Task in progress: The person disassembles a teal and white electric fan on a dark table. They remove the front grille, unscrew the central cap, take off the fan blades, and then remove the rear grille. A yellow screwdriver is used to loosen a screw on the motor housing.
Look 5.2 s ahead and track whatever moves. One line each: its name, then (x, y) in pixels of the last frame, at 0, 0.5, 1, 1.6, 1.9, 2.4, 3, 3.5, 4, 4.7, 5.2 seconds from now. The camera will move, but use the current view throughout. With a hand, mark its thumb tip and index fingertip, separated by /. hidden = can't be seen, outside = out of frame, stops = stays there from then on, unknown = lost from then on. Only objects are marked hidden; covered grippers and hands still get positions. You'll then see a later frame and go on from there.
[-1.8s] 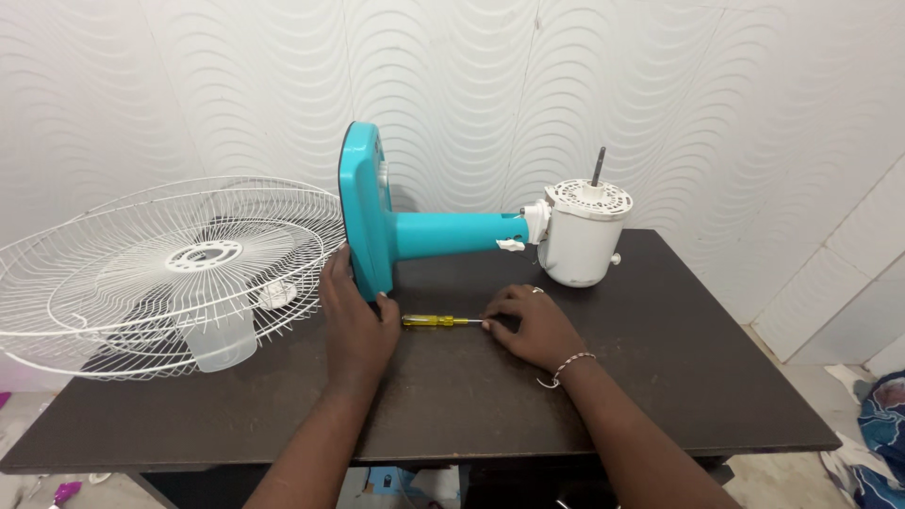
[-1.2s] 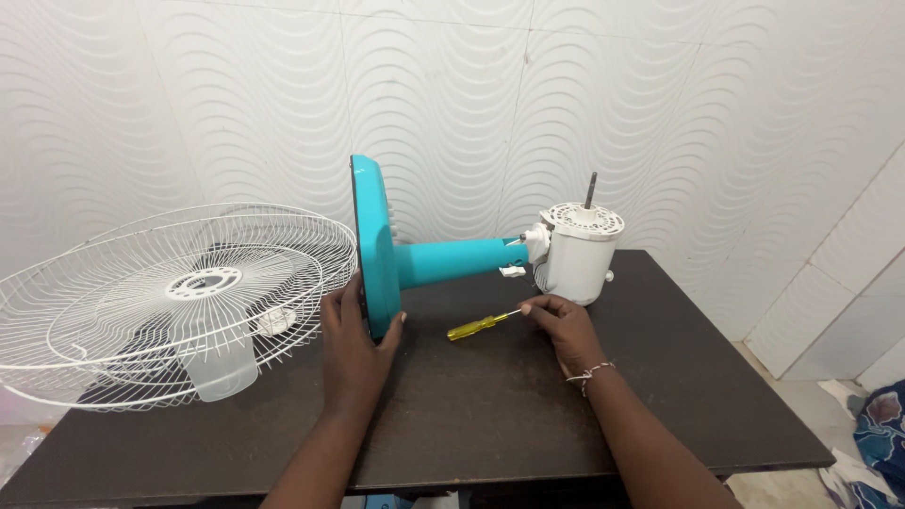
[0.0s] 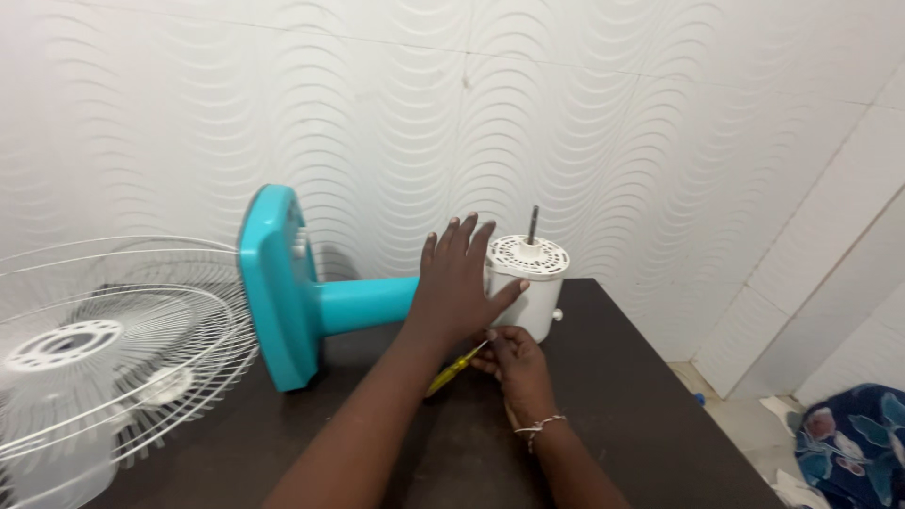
teal and white fan body: (382, 303) (384, 308) (383, 313) (391, 327) stops
yellow screwdriver: (458, 366) (463, 361) (473, 370) (555, 400) (575, 397) (651, 378) (607, 351) (607, 354) (603, 355) (605, 355) (598, 352)
left hand: (524, 285)/(486, 221) (544, 315)/(507, 239) (549, 338)/(525, 242) (534, 341)/(565, 283) (531, 330)/(562, 288) (527, 327)/(563, 293) (526, 329)/(561, 290) stops
right hand: (493, 332)/(486, 335) (489, 335)/(488, 336) (488, 370)/(483, 362) (588, 392)/(581, 381) (579, 402)/(586, 378) (623, 357)/(626, 357) (612, 349)/(599, 336) (610, 354)/(603, 338) (604, 356)/(599, 341) (605, 354)/(601, 340) (620, 345)/(590, 346)

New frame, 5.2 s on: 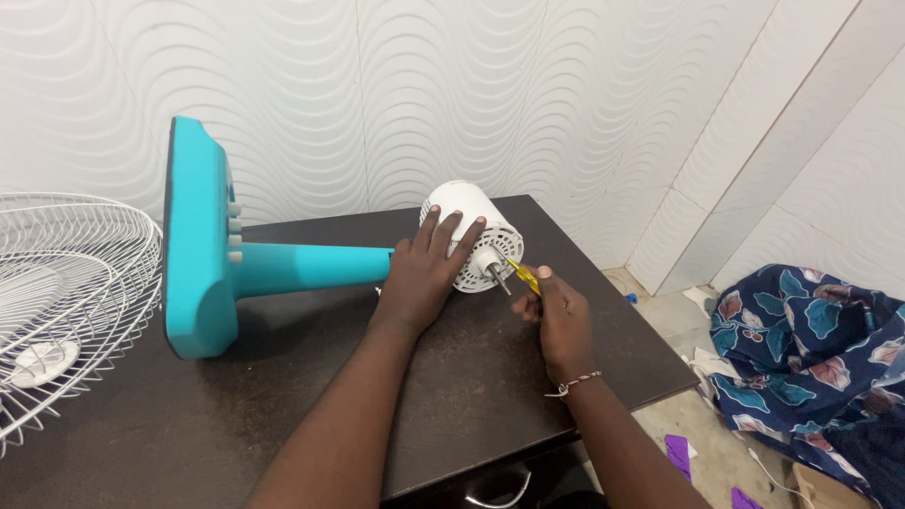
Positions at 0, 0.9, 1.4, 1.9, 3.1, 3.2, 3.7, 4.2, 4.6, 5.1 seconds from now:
yellow screwdriver: (523, 274) (518, 279) (513, 278) (528, 270) (519, 274) (518, 273) (516, 269) (500, 259) (498, 260) (511, 260)
left hand: (448, 260)/(481, 218) (449, 259)/(482, 218) (445, 257)/(480, 216) (447, 256)/(478, 216) (470, 296)/(475, 219) (471, 297)/(474, 220) (469, 286)/(472, 220) (462, 272)/(466, 218) (453, 266)/(465, 215) (464, 252)/(462, 218)
right hand: (543, 266)/(517, 269) (522, 281)/(519, 286) (514, 290)/(521, 271) (524, 279)/(533, 260) (519, 281)/(523, 268) (518, 278)/(521, 266) (531, 262)/(501, 278) (509, 259)/(502, 271) (499, 273)/(508, 269) (528, 253)/(517, 258)

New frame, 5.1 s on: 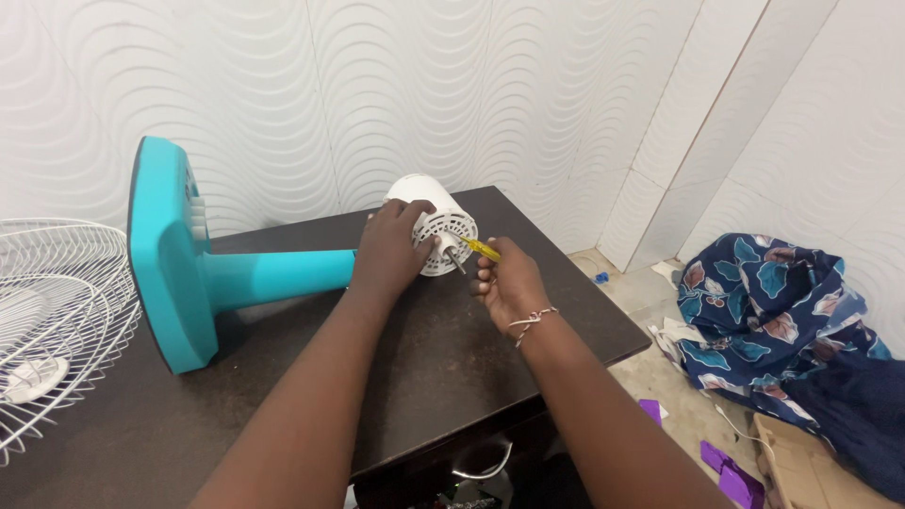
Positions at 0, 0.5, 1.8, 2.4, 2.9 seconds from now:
yellow screwdriver: (478, 247) (472, 250) (463, 249) (465, 256) (463, 260)
left hand: (435, 244)/(430, 213) (426, 245)/(448, 201) stops
right hand: (493, 239)/(484, 245) (487, 243)/(461, 262) (465, 247)/(463, 236) (466, 252)/(455, 253) (457, 266)/(463, 241)

